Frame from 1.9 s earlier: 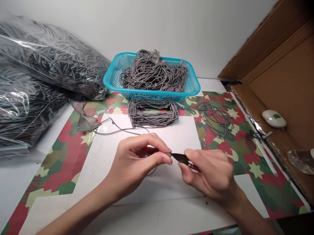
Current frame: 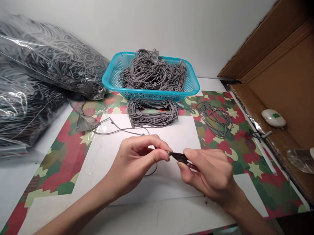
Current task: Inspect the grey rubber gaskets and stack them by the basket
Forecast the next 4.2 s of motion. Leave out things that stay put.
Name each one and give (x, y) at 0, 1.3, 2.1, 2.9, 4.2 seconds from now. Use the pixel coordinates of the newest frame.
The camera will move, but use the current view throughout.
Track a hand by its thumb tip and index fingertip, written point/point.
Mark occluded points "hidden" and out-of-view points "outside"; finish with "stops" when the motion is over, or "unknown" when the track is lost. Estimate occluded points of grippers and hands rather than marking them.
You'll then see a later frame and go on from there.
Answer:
left hand: (176, 151)/(171, 159) (170, 148)/(170, 157) (169, 150)/(170, 158) (172, 151)/(171, 157) (178, 152)/(169, 158)

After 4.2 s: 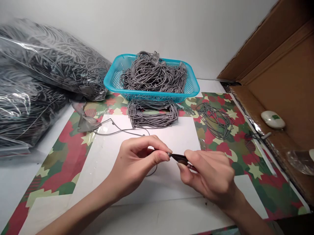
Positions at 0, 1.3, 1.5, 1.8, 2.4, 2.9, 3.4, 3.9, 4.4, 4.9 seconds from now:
left hand: (178, 153)/(169, 159) (174, 154)/(172, 162) (174, 155)/(172, 164) (174, 154)/(172, 165) (172, 151)/(170, 163) stops

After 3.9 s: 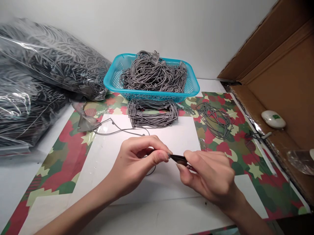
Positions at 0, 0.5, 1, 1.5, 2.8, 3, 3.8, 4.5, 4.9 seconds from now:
pink-handled thread snips: (189, 164) (189, 164) (189, 164) (204, 165) (195, 167) (195, 167) (196, 166) stops
left hand: (173, 152)/(169, 162) (174, 152)/(170, 162) (172, 150)/(169, 163) (175, 153)/(170, 163) (177, 158)/(176, 162) (175, 157)/(173, 161) (175, 158)/(173, 164) (174, 155)/(174, 161) (174, 157)/(173, 164)
right hand: (181, 161)/(181, 163) (181, 161)/(180, 163) (180, 161)/(180, 163) (177, 166)/(185, 161) (179, 170)/(173, 165) (178, 170)/(172, 164) (176, 164)/(175, 167) (176, 168)/(171, 164) (175, 164)/(173, 162)

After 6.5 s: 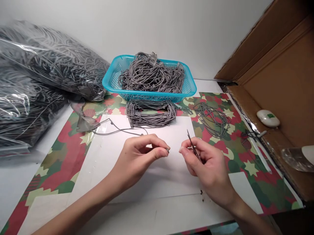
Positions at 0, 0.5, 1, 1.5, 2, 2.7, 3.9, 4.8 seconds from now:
pink-handled thread snips: (198, 156) (192, 164) (185, 165) (185, 164) (184, 163) (185, 164) (196, 167) (180, 165)
grey rubber gasket: (151, 150) (150, 152) (151, 151) (151, 151) (151, 150) (152, 150) (156, 153) (157, 154)
left hand: (173, 149)/(168, 156) (170, 150)/(166, 159) (168, 150)/(163, 159) (169, 149)/(164, 160) (168, 149)/(163, 160) (167, 149)/(164, 160) (174, 152)/(171, 163) (173, 150)/(169, 160)
right hand: (178, 147)/(182, 159) (180, 161)/(178, 152) (176, 161)/(171, 157) (177, 159)/(171, 156) (177, 159)/(171, 155) (176, 159)/(171, 155) (177, 161)/(175, 161) (183, 157)/(171, 155)

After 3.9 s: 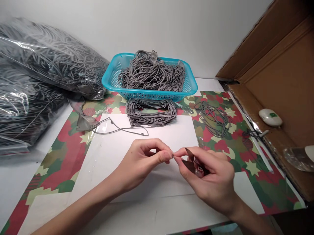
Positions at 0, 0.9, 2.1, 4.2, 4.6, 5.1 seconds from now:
pink-handled thread snips: (197, 167) (180, 165) (220, 142) (228, 148) stops
grey rubber gasket: (156, 153) (157, 154) (156, 163) (160, 161) (161, 160) (161, 180)
left hand: (174, 152)/(172, 163) (174, 149)/(170, 160) (174, 149)/(174, 148) (147, 155)/(153, 152) (150, 152)/(151, 157) (148, 168)/(147, 170)
right hand: (178, 160)/(176, 161) (184, 157)/(172, 154) (212, 141)/(214, 139) (216, 213)/(207, 208) (174, 145)/(174, 150) (175, 147)/(177, 152)

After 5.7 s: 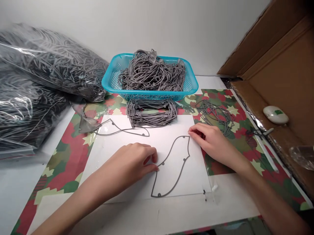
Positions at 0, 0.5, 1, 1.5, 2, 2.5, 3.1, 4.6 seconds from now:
grey rubber gasket: (170, 166) (171, 166) (167, 147) (169, 143) (155, 112) (151, 108) hidden hidden
grey rubber gasket: (120, 129) (120, 129) (120, 129) (120, 129) (120, 129) (120, 129) (122, 132) (163, 153)
left hand: (154, 166)/(152, 167) (154, 166)/(155, 171) (142, 145)/(139, 148) (154, 133)/(157, 133) (138, 93)/(136, 93) (137, 95)/(133, 90) (121, 132)/(124, 135) (148, 138)/(145, 145)
right hand: (190, 131)/(189, 137) (188, 136)/(188, 141) (195, 127)/(196, 129) (173, 138)/(171, 136) (174, 103)/(172, 107) (160, 93)/(162, 91) (180, 119)/(173, 120) (189, 137)/(189, 141)

